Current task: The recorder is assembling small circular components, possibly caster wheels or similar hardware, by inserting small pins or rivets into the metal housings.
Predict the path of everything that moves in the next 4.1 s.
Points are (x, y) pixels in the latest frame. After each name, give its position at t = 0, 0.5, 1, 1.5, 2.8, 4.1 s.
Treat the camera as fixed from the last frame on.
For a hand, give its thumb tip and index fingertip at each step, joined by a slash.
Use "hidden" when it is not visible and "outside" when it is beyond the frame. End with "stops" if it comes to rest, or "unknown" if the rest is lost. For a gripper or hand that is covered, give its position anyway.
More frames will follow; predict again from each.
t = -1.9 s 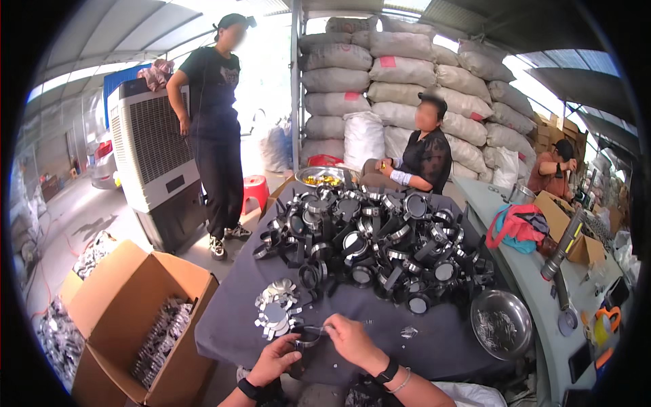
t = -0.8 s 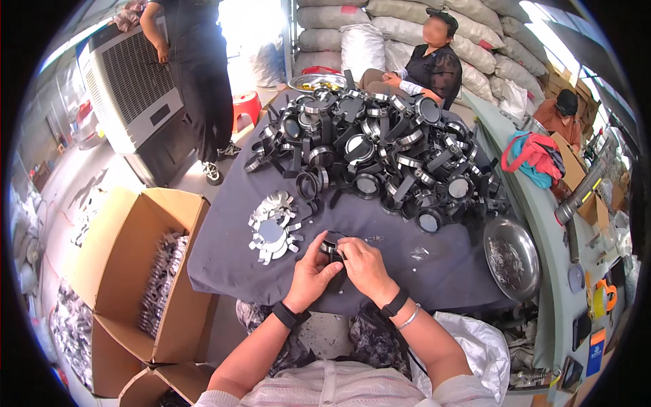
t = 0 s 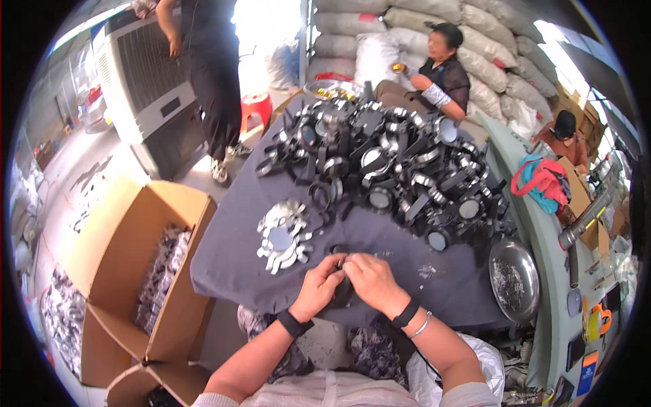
left hand: (341, 274)/(345, 259) (334, 264)/(340, 257) (344, 271)/(347, 262) (339, 270)/(342, 262) (335, 269)/(339, 255) (351, 261)/(353, 273)
right hand: (349, 273)/(352, 270) (346, 274)/(344, 267) (406, 225)/(404, 214) (377, 253)/(374, 253) (376, 256)/(371, 250) (365, 261)/(366, 257)

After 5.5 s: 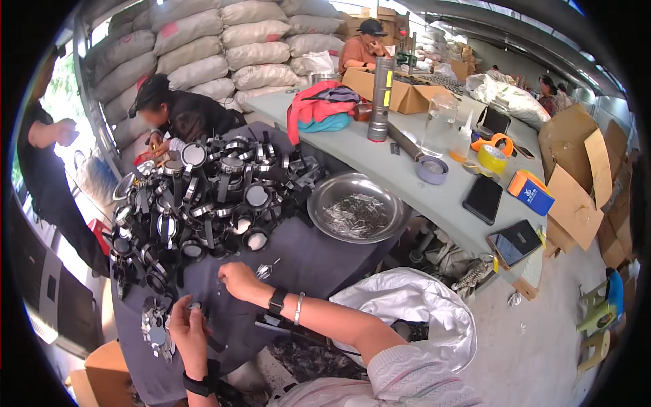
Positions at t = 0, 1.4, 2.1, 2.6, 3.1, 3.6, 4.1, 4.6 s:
smartphone with dangling metal charm: (515, 242) (515, 242) (515, 242) (501, 250) (498, 238) (126, 157) (65, 154) (80, 172)
left hand: (192, 308)/(191, 299) (199, 310)/(198, 302) (193, 299)/(197, 292) (191, 312)/(197, 303) (202, 321)/(207, 313) (175, 356)/(177, 352) stops
right hand: (221, 277)/(220, 275) (358, 207)/(357, 201) (474, 180)/(495, 181) (522, 250)/(519, 229) (518, 228)/(523, 228) (187, 142)/(172, 127) (57, 165)/(58, 158) (63, 187)/(62, 186)

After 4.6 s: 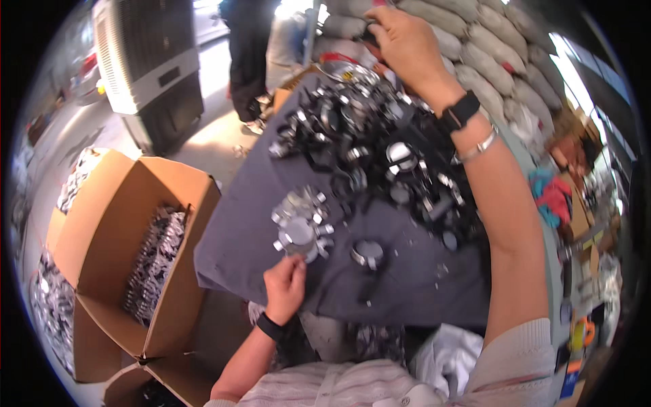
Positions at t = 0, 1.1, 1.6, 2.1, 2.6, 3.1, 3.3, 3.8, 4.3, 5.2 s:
small black-handled awl: hidden hidden hidden hidden (415, 247) (417, 267) (410, 280) (406, 289) (409, 278) (413, 288)
small metal spring clip: hidden hidden hidden hidden (406, 246) (398, 268) (392, 284) (390, 283) (386, 272) (397, 290)
left hand: (302, 265)/(303, 263) (363, 282)/(358, 252) (366, 286)/(367, 262) (353, 272)/(359, 264) (358, 269)/(362, 260) (346, 272)/(346, 255) (384, 289)/(385, 283) (384, 284)/(383, 289) (380, 277)/(380, 280) (355, 285)/(347, 263)
right hand: (376, 27)/(369, 23) (371, 274)/(373, 269) (375, 277)/(375, 268) (398, 265)/(397, 259) (407, 244)/(407, 245) (409, 263)/(403, 268) (400, 280)/(394, 283) (392, 290)/(390, 279) (401, 277)/(395, 270) (400, 286)/(399, 286)

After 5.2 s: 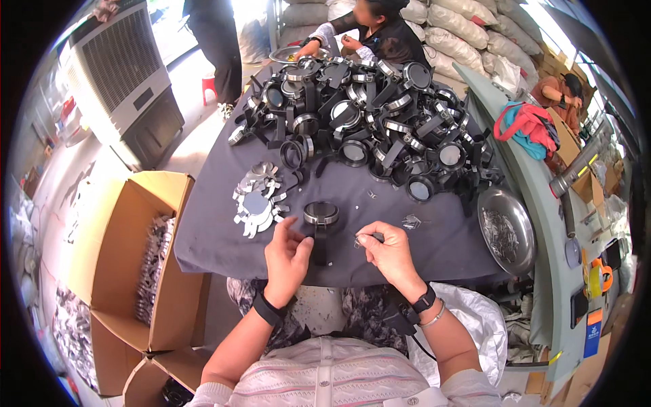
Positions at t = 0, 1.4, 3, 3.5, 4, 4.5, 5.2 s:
small black-handled awl: (374, 237) hidden hidden hidden (336, 218) hidden hidden
small metal spring clip: (357, 242) (318, 223) hidden hidden hidden hidden hidden
left hand: (309, 241)/(298, 220) (319, 231)/(323, 217) (315, 227)/(318, 219) (314, 227)/(318, 219) (314, 228)/(319, 221) (315, 228)/(310, 222) (305, 229)/(303, 232)
right hand: (359, 237)/(358, 238) (328, 227)/(329, 224) (350, 227)/(349, 224) (331, 226)/(330, 221) (326, 224)/(335, 212) (341, 221)/(343, 213) (319, 235)/(322, 225)

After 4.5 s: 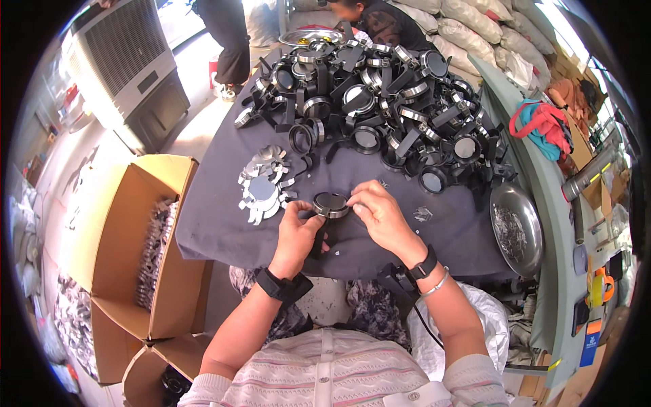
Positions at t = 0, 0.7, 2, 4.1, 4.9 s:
black ring housing with chrome band and handle: (331, 205) (323, 212) (359, 39) hidden hidden
black ring housing with chrome band and handle: (301, 139) (301, 139) hidden (308, 138) (308, 210)
small black-handled awl: hidden hidden (378, 209) hidden (337, 215)
left hand: (321, 217)/(316, 210) (312, 218)/(309, 221) (343, 41)/(339, 46) (176, 381)/(173, 379) (334, 242)/(321, 213)
right hand: (350, 211)/(352, 202) (326, 225)/(330, 214) (370, 210)/(378, 208) (325, 144)/(334, 145) (323, 221)/(331, 213)

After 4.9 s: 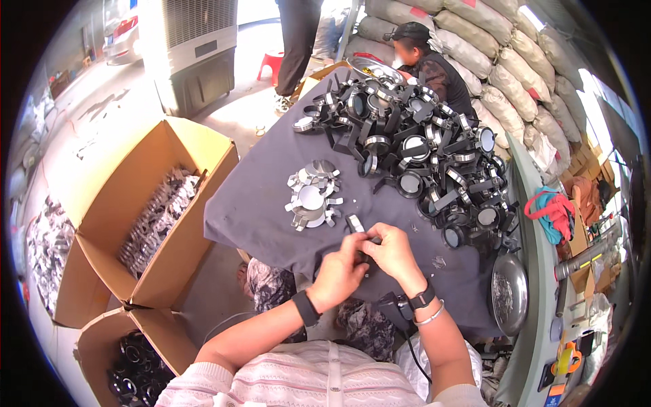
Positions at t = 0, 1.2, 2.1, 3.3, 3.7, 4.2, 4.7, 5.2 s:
black ring housing with chrome band and handle: (357, 230) (350, 236) (367, 231) (363, 230) (364, 229) (383, 234) (368, 232) (364, 229)
small black-handled awl: (372, 241) (360, 176) hidden hidden hidden hidden hidden (413, 228)
left hand: (363, 264)/(363, 236) (348, 267)/(350, 236) (369, 258)/(361, 219) (356, 238)/(360, 232) (355, 240)/(359, 234) (379, 240)/(382, 229) (365, 242)/(368, 231) (358, 240)/(361, 234)
right hand: (360, 243)/(367, 238) (366, 177)/(368, 176) (373, 250)/(377, 246) (418, 227)/(417, 224) (404, 225)/(406, 219) (414, 225)/(416, 226) (400, 228)/(403, 223) (401, 228)/(402, 229)

